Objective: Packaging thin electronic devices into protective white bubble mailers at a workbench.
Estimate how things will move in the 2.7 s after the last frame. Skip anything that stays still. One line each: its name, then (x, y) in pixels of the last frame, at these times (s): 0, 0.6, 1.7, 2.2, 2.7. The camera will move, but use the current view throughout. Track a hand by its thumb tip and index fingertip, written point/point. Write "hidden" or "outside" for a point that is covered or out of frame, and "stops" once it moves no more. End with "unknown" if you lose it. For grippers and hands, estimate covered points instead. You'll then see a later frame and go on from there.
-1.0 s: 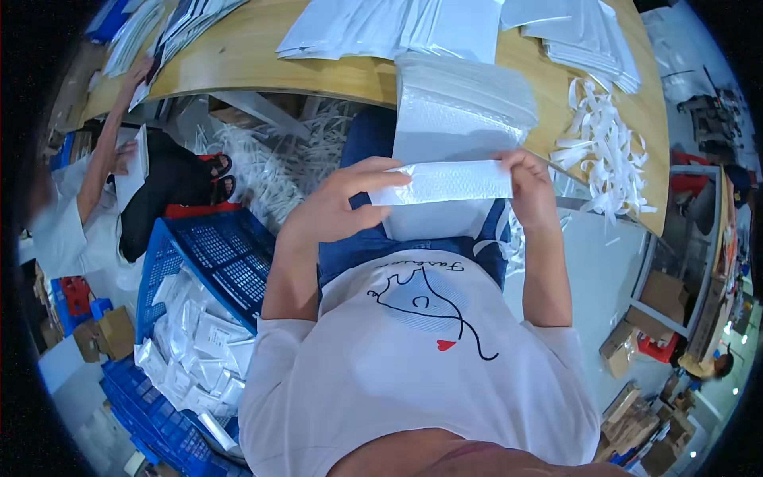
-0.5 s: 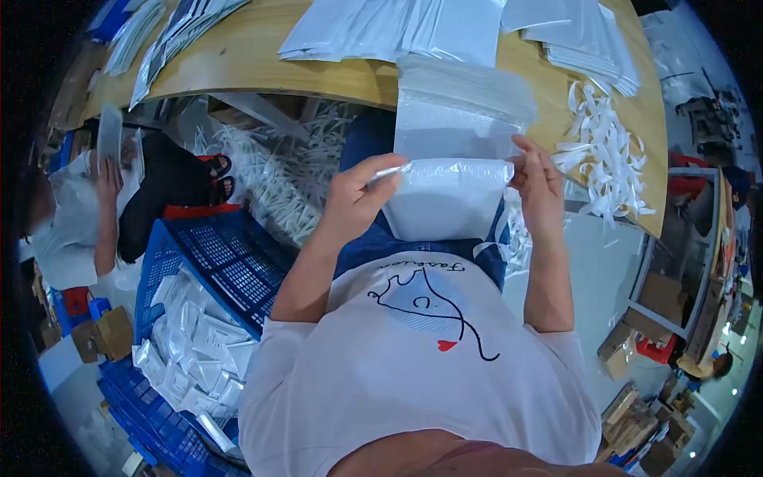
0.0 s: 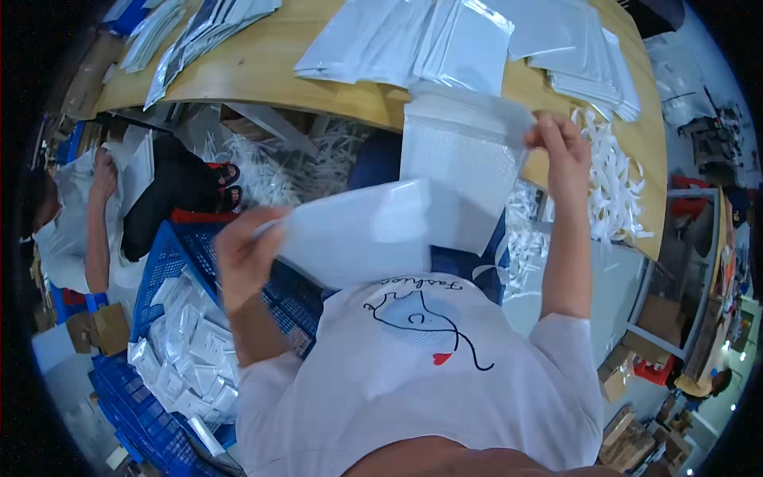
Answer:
thin device in white plastic sleeve: (473, 50) (466, 56) (532, 96) (581, 190) (538, 139)
white bubble mailer: (459, 173) (459, 173) (459, 173) (459, 173) (471, 194)
left hand: (281, 234)/(281, 214) (278, 261)/(276, 245) (471, 154)/(465, 118) (463, 182)/(463, 183) (448, 195)/(453, 183)
right hand: (545, 122)/(535, 117) (477, 47)/(492, 23) (621, 64)/(618, 50) (642, 195)/(651, 173) (610, 146)/(622, 114)

